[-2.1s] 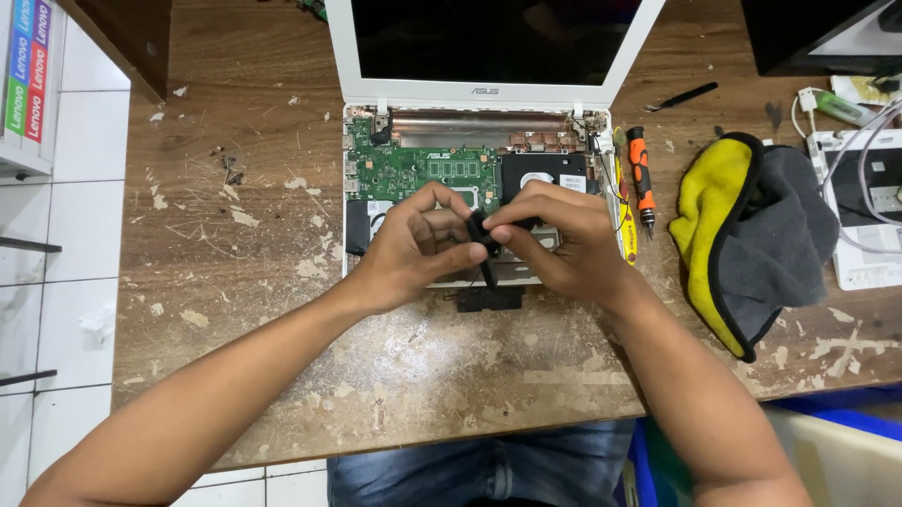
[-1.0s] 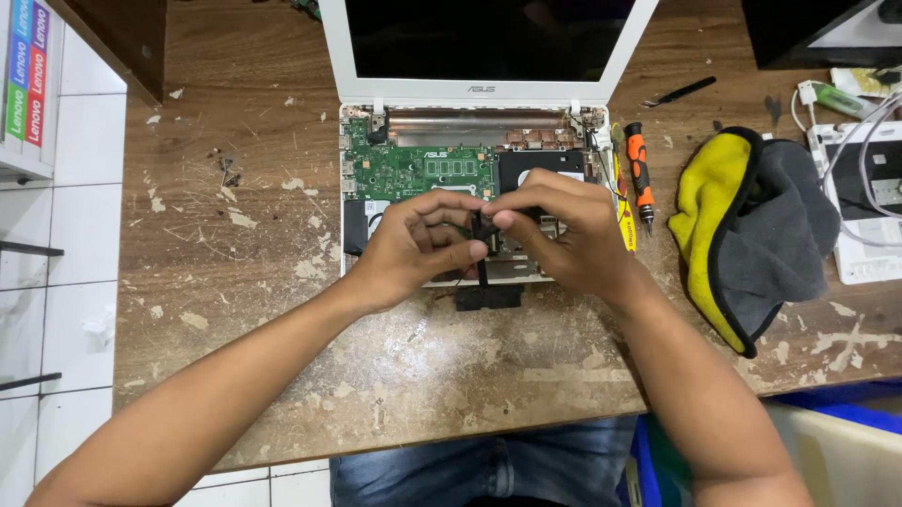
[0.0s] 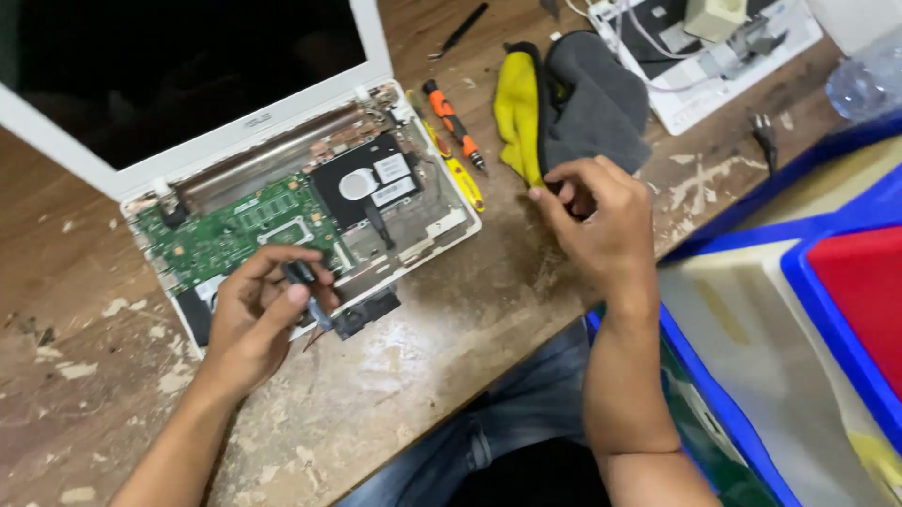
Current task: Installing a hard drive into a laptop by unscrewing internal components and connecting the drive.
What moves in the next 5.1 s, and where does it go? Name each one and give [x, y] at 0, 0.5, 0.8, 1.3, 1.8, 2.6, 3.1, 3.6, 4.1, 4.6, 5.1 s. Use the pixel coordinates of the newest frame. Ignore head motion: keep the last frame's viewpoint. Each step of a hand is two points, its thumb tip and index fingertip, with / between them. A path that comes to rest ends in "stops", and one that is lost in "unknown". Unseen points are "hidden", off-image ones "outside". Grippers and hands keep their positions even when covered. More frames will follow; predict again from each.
black plastic L-shaped bracket: [307, 289] [309, 294] [314, 292] [307, 277] [329, 285] [321, 278] [314, 275] [335, 298] [305, 282] [302, 289] [312, 278]
grey and yellow microfiber cloth: [571, 110] [561, 127] [476, 161] [393, 197] [407, 188] [392, 198] [405, 208] [397, 215] stops
left hand: [306, 288]/[320, 255] [308, 285]/[318, 262] [307, 281]/[317, 259] [306, 277]/[319, 268] [326, 288]/[328, 282] [312, 279]/[317, 272] [307, 275]/[314, 267] [329, 293]/[337, 280] [332, 297]/[328, 281] [324, 305]/[335, 300] [323, 301]/[340, 304]
right hand: [530, 189]/[548, 179] [508, 180]/[520, 182] [393, 218]/[403, 218] [317, 249]/[300, 255] [337, 260]/[324, 264] [342, 273]/[332, 287] [361, 257]/[349, 267] [327, 260]/[302, 269] [345, 254]/[325, 258] [355, 262]/[335, 271] [356, 278]/[341, 293]

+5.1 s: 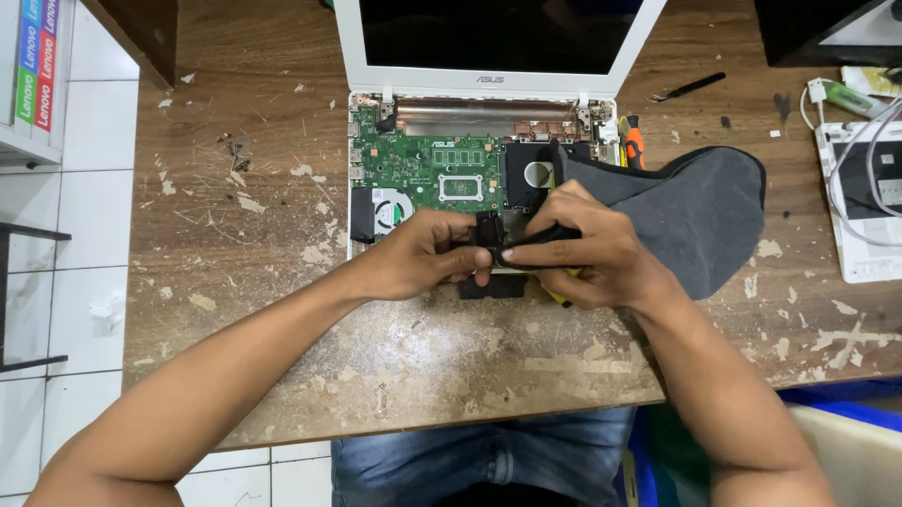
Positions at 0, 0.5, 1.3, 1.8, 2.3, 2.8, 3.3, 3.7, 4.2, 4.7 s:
black plastic L-shaped bracket: [489, 234] [488, 240] [475, 227] [471, 220] [468, 229] [468, 225] [469, 226] [468, 226] [477, 222] [476, 231]
left hand: [488, 258]/[497, 268] [488, 263]/[491, 277] [481, 251]/[490, 256] [465, 211]/[507, 228] [462, 213]/[480, 257] [463, 204]/[478, 259] [467, 209]/[471, 263] [472, 209]/[476, 265] [481, 232]/[486, 263] [481, 236]/[470, 276]
right hand: [528, 254]/[512, 259] [521, 238]/[504, 238] [525, 210]/[512, 194] [526, 212]/[509, 191] [523, 232]/[496, 226] [529, 233]/[498, 226] [519, 240]/[489, 233] [522, 237]/[492, 230] [536, 216]/[508, 208] [528, 233]/[498, 234]

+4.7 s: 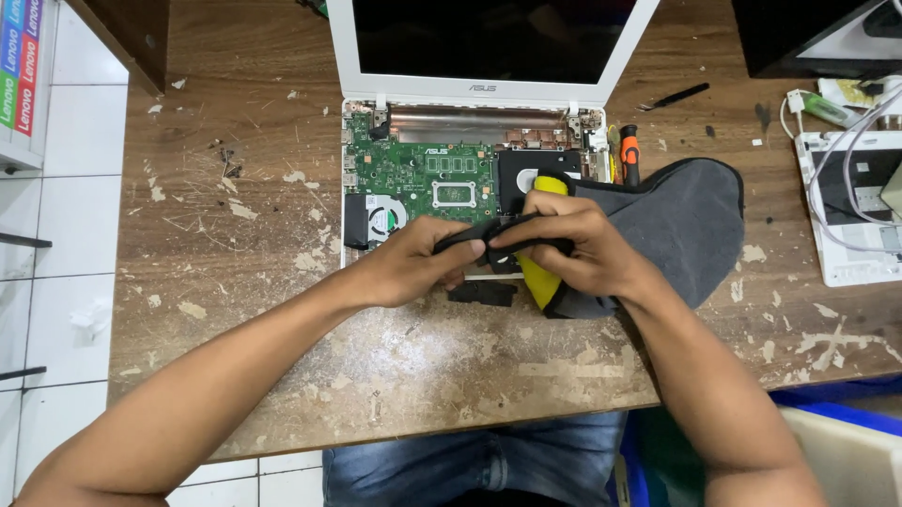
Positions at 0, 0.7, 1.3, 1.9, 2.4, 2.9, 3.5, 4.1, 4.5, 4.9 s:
black plastic L-shaped bracket: [472, 237] [487, 248] [486, 250] [489, 247] [482, 242] stops
right hand: [524, 239]/[494, 240] [527, 255]/[491, 257] [533, 240]/[491, 222] [544, 240]/[501, 221] [495, 268]/[489, 238] [491, 269]/[483, 241] [496, 264]/[494, 233] [491, 269]/[486, 242] [494, 269]/[491, 236] [493, 269]/[497, 235]

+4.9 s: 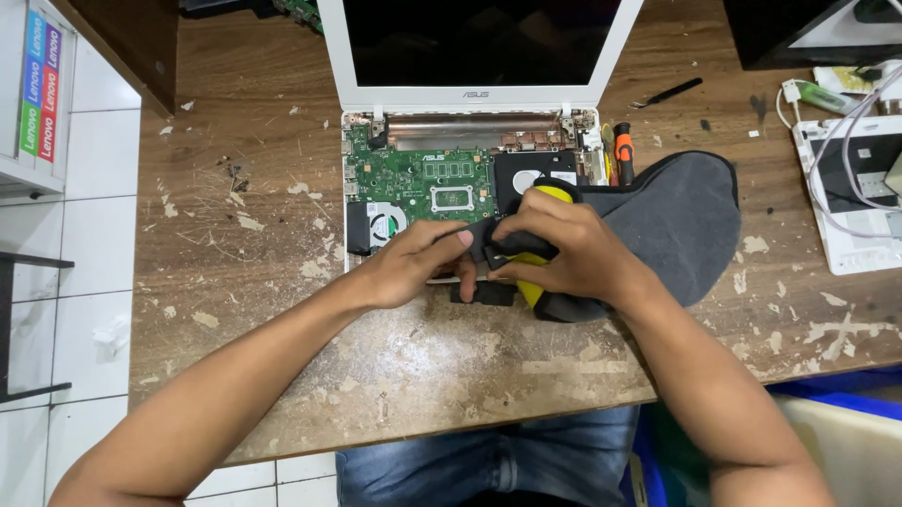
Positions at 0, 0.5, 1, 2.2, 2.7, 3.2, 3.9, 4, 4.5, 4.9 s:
black plastic L-shaped bracket: [481, 239] [479, 240] [480, 240] [464, 232] [472, 208] [483, 210] [482, 244] [486, 247] [476, 252] [479, 251]
left hand: [474, 234]/[480, 284] [473, 232]/[478, 280] [472, 235]/[479, 286] [475, 240]/[471, 234] [465, 211]/[478, 210] [471, 222]/[483, 235] [480, 266]/[480, 258] [484, 267]/[482, 260] [477, 260]/[482, 258] [476, 261]/[482, 253]
right hand: [491, 269]/[493, 236] [494, 259]/[489, 225] [492, 269]/[483, 236] [493, 262]/[493, 236] [515, 228]/[490, 219] [502, 238]/[486, 232] [501, 227]/[489, 223] [503, 217]/[491, 211] [498, 236]/[482, 225] [503, 226]/[485, 218]

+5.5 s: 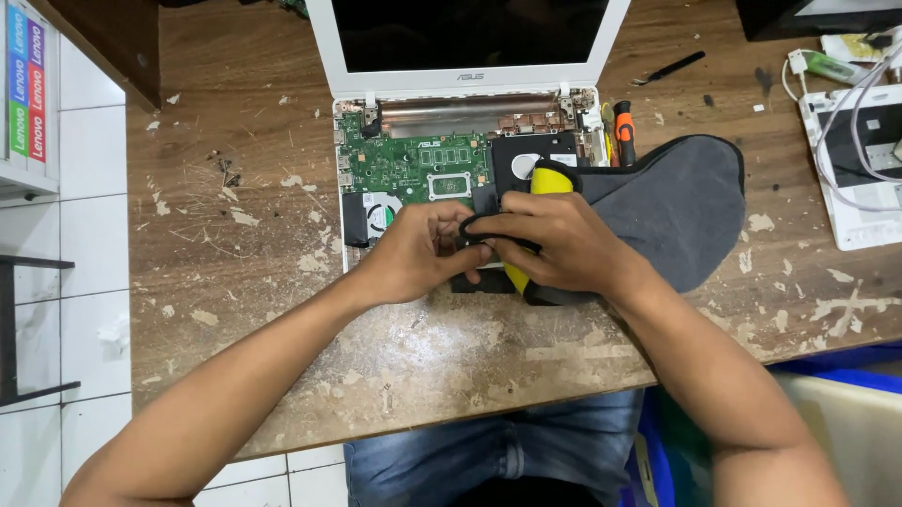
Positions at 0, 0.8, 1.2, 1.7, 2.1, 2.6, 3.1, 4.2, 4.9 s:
black plastic L-shaped bracket: [482, 218] [488, 219] [485, 220] [484, 225] [485, 231] [486, 232] [485, 233] [460, 206] [466, 200]
left hand: [490, 259]/[491, 244] [492, 261]/[489, 247] [490, 261]/[492, 248] [488, 258]/[491, 246] [484, 263]/[502, 223] [485, 266]/[503, 226] [488, 267]/[505, 223] [477, 241]/[465, 189] [474, 229]/[478, 213]
right hand: [495, 233]/[471, 227] [508, 230]/[485, 231] [498, 233]/[472, 236] [511, 235]/[499, 237] [515, 208]/[491, 199] [511, 207]/[488, 195] [509, 206]/[487, 192] [506, 226]/[487, 223] [519, 206]/[502, 208]

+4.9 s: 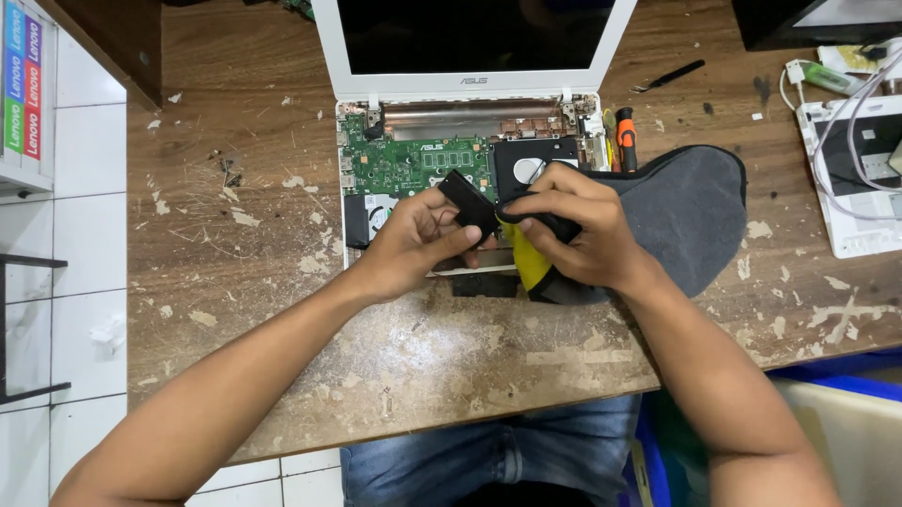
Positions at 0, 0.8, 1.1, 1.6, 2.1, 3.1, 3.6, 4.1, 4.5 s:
black plastic L-shaped bracket: [469, 204] [491, 255] [489, 252] [486, 249] [482, 235] [471, 236] [470, 229] [474, 225] [476, 236]
left hand: [476, 233]/[480, 217] [481, 282]/[495, 276] [483, 266]/[480, 280] [486, 257]/[478, 278] [476, 242]/[486, 254] [481, 233]/[485, 209] [477, 227]/[480, 209] [473, 227]/[473, 212] [479, 238]/[478, 218]
right hand: [522, 211]/[505, 212] [523, 202]/[502, 193] [511, 234]/[495, 214] [501, 237]/[508, 223] [503, 221]/[495, 217] [518, 221]/[515, 216] [513, 243]/[508, 248] [519, 236]/[511, 239] [515, 233]/[504, 232]

